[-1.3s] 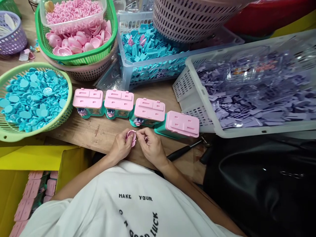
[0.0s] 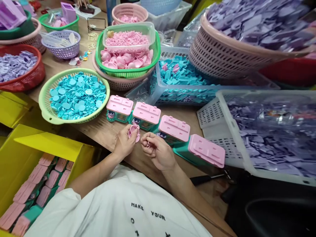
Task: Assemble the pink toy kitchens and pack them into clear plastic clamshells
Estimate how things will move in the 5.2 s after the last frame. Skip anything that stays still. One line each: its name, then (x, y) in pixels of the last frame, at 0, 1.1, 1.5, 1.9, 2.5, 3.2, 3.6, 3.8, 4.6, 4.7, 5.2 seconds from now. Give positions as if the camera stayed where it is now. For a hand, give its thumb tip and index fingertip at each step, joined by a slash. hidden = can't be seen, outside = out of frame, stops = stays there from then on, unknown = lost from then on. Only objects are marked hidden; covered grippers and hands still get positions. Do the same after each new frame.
pink and teal toy kitchen: (119, 109) (119, 109) (116, 109) (116, 108) (118, 108) (117, 105) (117, 104) (118, 104) (118, 101) stops
small pink round plastic piece: (134, 132) (120, 106) (119, 105) (116, 103) (113, 101) (116, 100) (115, 100) (116, 100) (114, 97) stops
left hand: (137, 130)/(138, 133) (110, 118)/(113, 117) (102, 113)/(103, 108) (106, 112)/(108, 106) (112, 107)/(116, 107) (111, 113)/(111, 102) (113, 113)/(111, 102) (113, 114)/(112, 103) (134, 139)/(133, 139) (136, 139)/(134, 139) (136, 137)/(137, 134)
right hand: (145, 138)/(144, 141) (122, 107)/(125, 105) (117, 105)/(120, 104) (117, 107)/(114, 105) (114, 107)/(114, 100) (117, 102)/(117, 102) (120, 105)/(122, 107) (121, 106)/(122, 108) (144, 143)/(139, 140) (148, 143)/(140, 137) (145, 140)/(140, 138)

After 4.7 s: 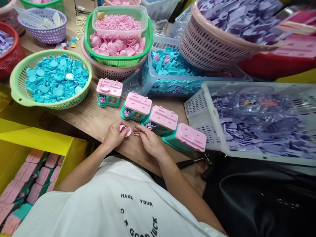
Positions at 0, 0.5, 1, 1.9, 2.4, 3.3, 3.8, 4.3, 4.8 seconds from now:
small pink round plastic piece: (127, 131) (128, 129) (131, 131) (135, 131) (136, 130) (130, 130) (133, 102) stops
left hand: (128, 129)/(126, 130) (127, 127)/(129, 124) (131, 128)/(130, 128) (134, 130)/(138, 129) (133, 127)/(132, 128) (131, 129)/(129, 131) (126, 103)/(126, 100) (129, 106)/(131, 100) (128, 105)/(132, 98)
right hand: (139, 133)/(132, 128) (137, 130)/(132, 128) (136, 125)/(134, 123) (138, 128)/(137, 133) (143, 131)/(141, 133) (135, 131)/(134, 130) (134, 106)/(135, 108) (133, 105)/(133, 106) (132, 104)/(132, 105)

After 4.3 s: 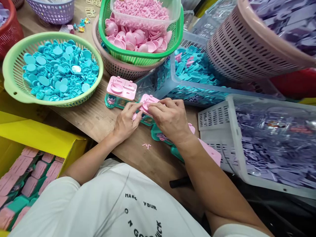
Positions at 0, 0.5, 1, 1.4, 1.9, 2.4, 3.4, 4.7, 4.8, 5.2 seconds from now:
pink and teal toy kitchen: (162, 134) (162, 134) (162, 134) (162, 134) (162, 134) (162, 134) (162, 134) (184, 123) (183, 122) (184, 127)
small pink round plastic piece: hidden hidden (135, 138) (151, 142) (147, 141) (153, 143) (150, 141) (181, 120) (181, 119) (183, 123)
left hand: (141, 112)/(144, 105) (141, 110)/(146, 103) (142, 136)/(138, 135) (149, 139)/(146, 140) (148, 137)/(147, 138) (151, 142)/(152, 143) (148, 140)/(150, 140) (177, 126)/(174, 128) (178, 125)/(174, 127) (148, 141)/(147, 138)
right hand: (147, 111)/(145, 112) (145, 110)/(144, 110) (147, 145)/(145, 147) (160, 147)/(159, 148) (157, 143)/(158, 145) (155, 142)/(158, 145) (154, 139)/(150, 143) (177, 131)/(172, 122) (177, 130)/(173, 121) (155, 149)/(150, 146)

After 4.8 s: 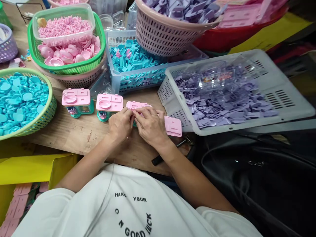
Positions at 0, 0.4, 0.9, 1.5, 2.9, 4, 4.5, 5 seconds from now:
pink and teal toy kitchen: (171, 128) (171, 128) (171, 128) (171, 128) (171, 128) (168, 136) (167, 133) (159, 134)
small pink round plastic piece: hidden (114, 139) (118, 137) (121, 136) (153, 129) (189, 136) (182, 141) (160, 129)
left hand: (134, 115)/(133, 118) (118, 137)/(118, 135) (121, 137)/(122, 138) (125, 135)/(124, 138) (154, 135)/(155, 129) (178, 150)/(176, 121) (168, 146)/(172, 125) (165, 135)/(160, 130)
right hand: (135, 119)/(130, 112) (128, 141)/(124, 140) (129, 139)/(129, 140) (130, 138)/(130, 141) (158, 129)/(155, 132) (195, 133)/(192, 132) (185, 137)/(183, 136) (165, 133)/(159, 134)

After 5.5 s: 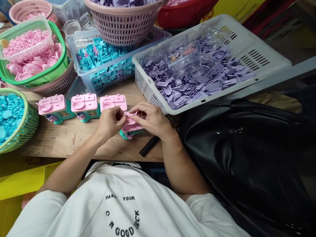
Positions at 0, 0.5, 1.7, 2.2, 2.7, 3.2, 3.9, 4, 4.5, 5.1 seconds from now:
pink and teal toy kitchen: (131, 125) (131, 124) (124, 121) (132, 126) (132, 128) (127, 138) stops
small pink round plastic piece: (128, 118) (129, 119) (125, 115) (126, 126) (124, 130) hidden hidden hidden hidden hidden
handful of blue plastic discs: hidden hidden hidden hidden hidden hidden hidden hidden (20, 117) outside
left hand: (125, 117)/(122, 121) (126, 118)/(122, 120) (126, 117)/(120, 117) (127, 126)/(119, 126) (117, 137)/(111, 134) (21, 133)/(18, 129) (4, 132)/outside (12, 131)/(11, 126) (25, 121)/(26, 116) outside
right hand: (130, 116)/(129, 116) (129, 116)/(129, 115) (129, 116)/(128, 116) (128, 122)/(129, 122) (126, 129)/(129, 129) (22, 121)/(23, 122) (29, 129)/(32, 125) (29, 128)/(33, 124) (8, 121)/(27, 119) (11, 119)/(22, 117)

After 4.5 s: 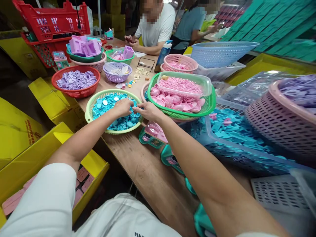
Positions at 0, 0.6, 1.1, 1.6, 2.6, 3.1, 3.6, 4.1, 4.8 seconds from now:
handful of blue plastic discs: (129, 107) (116, 106) (113, 109) (108, 112) (110, 113) (112, 113) stops
left hand: (130, 112)/(132, 108) (116, 99)/(116, 100) (112, 104)/(113, 102) (100, 104)/(108, 103) (103, 104)/(111, 101) (106, 103)/(115, 101) (111, 106)/(115, 101) (107, 105)/(114, 102) (112, 101)/(116, 103)
right hand: (130, 108)/(136, 114) (131, 107)/(133, 110) (124, 103)/(121, 105) (132, 103)/(129, 104) (128, 106)/(129, 109) (120, 110)/(118, 104) (127, 106)/(126, 106) (127, 104)/(129, 104) (112, 106)/(117, 108)

